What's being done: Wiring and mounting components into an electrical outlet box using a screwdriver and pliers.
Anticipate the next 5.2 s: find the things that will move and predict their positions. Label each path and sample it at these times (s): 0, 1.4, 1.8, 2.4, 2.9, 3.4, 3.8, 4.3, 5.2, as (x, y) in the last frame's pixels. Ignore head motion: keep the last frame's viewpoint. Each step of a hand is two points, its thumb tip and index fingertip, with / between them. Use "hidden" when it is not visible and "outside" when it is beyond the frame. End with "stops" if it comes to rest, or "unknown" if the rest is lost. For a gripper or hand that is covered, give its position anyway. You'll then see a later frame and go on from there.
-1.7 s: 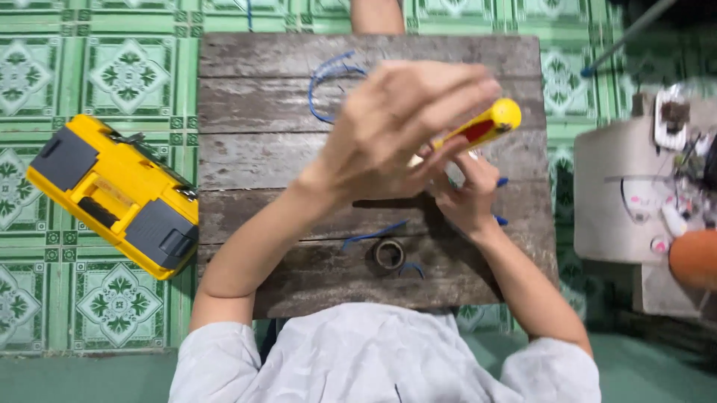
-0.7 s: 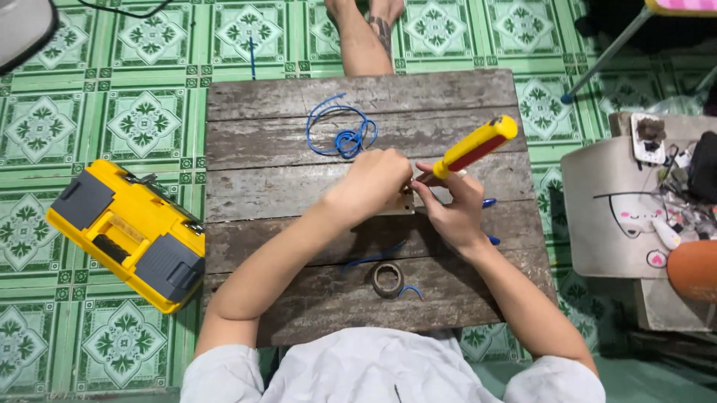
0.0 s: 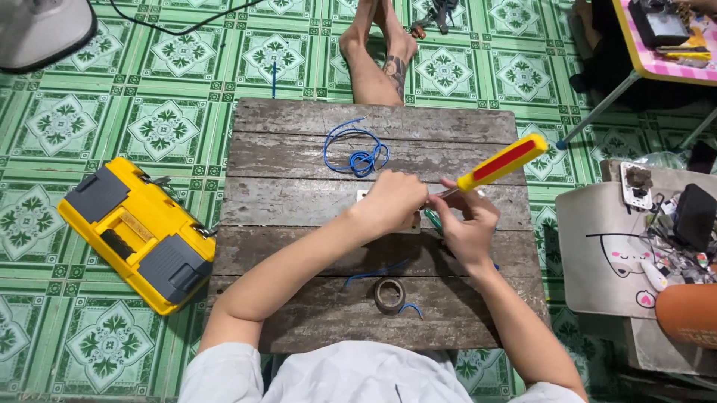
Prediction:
yellow and red screwdriver: (484, 171) (516, 162) (516, 164) (515, 163) (515, 163) (515, 162) (523, 165) (512, 126) (476, 75)
left hand: (413, 216)/(409, 207) (413, 209)/(420, 197) (415, 195)/(417, 191) (414, 212)/(416, 194) (413, 201)/(410, 198) (414, 211)/(418, 196) (409, 188)/(414, 179) (385, 124)/(387, 124) (398, 97)/(395, 105)
right hand: (431, 197)/(441, 178) (453, 185)/(469, 167) (455, 184)/(470, 166) (454, 185)/(469, 167) (455, 185)/(470, 167) (454, 185)/(469, 166) (462, 184)/(477, 167) (457, 148)/(468, 132) (426, 104)/(436, 88)

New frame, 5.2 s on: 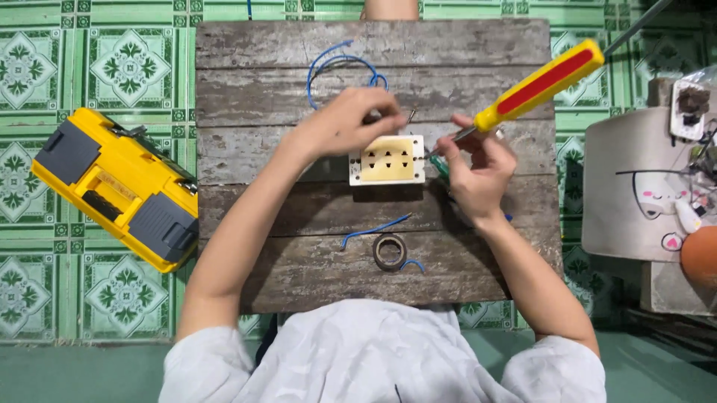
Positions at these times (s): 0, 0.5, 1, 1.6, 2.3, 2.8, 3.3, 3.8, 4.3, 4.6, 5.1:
yellow and red screwdriver: (515, 102) (432, 200) (407, 284) (395, 299) (406, 308) (403, 321) (400, 313) (393, 285) (397, 289) (404, 277) (387, 273)
left hand: (397, 121)/(394, 126) (397, 259)/(394, 212) (407, 325)/(393, 287) (400, 320)/(393, 276) (393, 354)/(417, 328) (396, 370)/(412, 335) (403, 375)/(405, 353) (399, 377)/(405, 316) (385, 320)/(388, 311) (387, 318)/(386, 313) (386, 316)/(388, 302)
right hand: (438, 139)/(454, 115) (384, 224)/(382, 223) (380, 306)/(381, 312) (380, 313)/(383, 319) (379, 300)/(378, 306) (376, 317)/(378, 323) (375, 306)/(380, 310) (385, 313)/(377, 324) (375, 311)/(377, 306) (378, 307)/(377, 309) (376, 309)/(374, 313)

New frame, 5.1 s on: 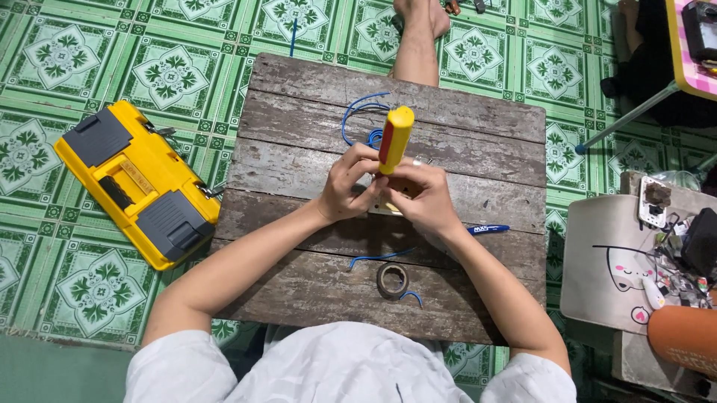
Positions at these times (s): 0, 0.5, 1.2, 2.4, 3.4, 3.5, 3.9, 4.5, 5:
yellow and red screwdriver: (392, 148) (408, 149) (408, 166) (408, 120) (424, 129) (422, 133) (400, 122) (400, 143) (411, 121)
left hand: (387, 176)/(390, 167) (387, 177)/(392, 169) (390, 185)/(392, 177) (390, 133)/(399, 125) (388, 145)/(398, 132) (387, 145)/(399, 131) (381, 173)/(372, 155) (380, 157)/(376, 154) (380, 161)/(375, 158)
right hand: (377, 188)/(377, 181) (379, 185)/(384, 181) (382, 189)/(386, 188) (388, 146)/(386, 148) (385, 153)/(384, 154) (385, 153)/(383, 155) (379, 156)/(380, 147) (385, 152)/(388, 152) (383, 147)/(387, 146)

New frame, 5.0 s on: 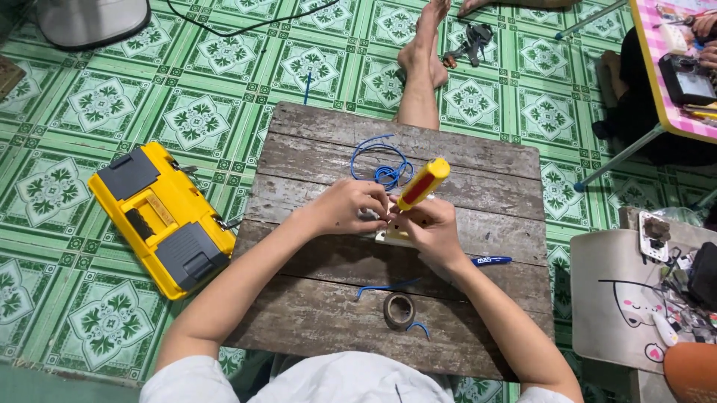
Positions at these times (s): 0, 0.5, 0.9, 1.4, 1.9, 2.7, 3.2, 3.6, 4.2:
yellow and red screwdriver: (416, 190) (417, 194) (418, 181) (418, 187) (415, 185) (419, 189) (420, 173) (416, 181) (407, 189)
left hand: (385, 223)/(380, 220) (383, 219)/(381, 214) (384, 214)/(403, 168) (381, 214)/(405, 159) (385, 217)/(409, 158) stops
right hand: (388, 215)/(392, 214) (392, 212)/(393, 199) (394, 208)/(397, 197) (395, 205)/(396, 198) (398, 205)/(394, 197) (395, 205)/(396, 198) (396, 202)/(395, 188) (387, 204)/(390, 202) (392, 207)/(394, 208)

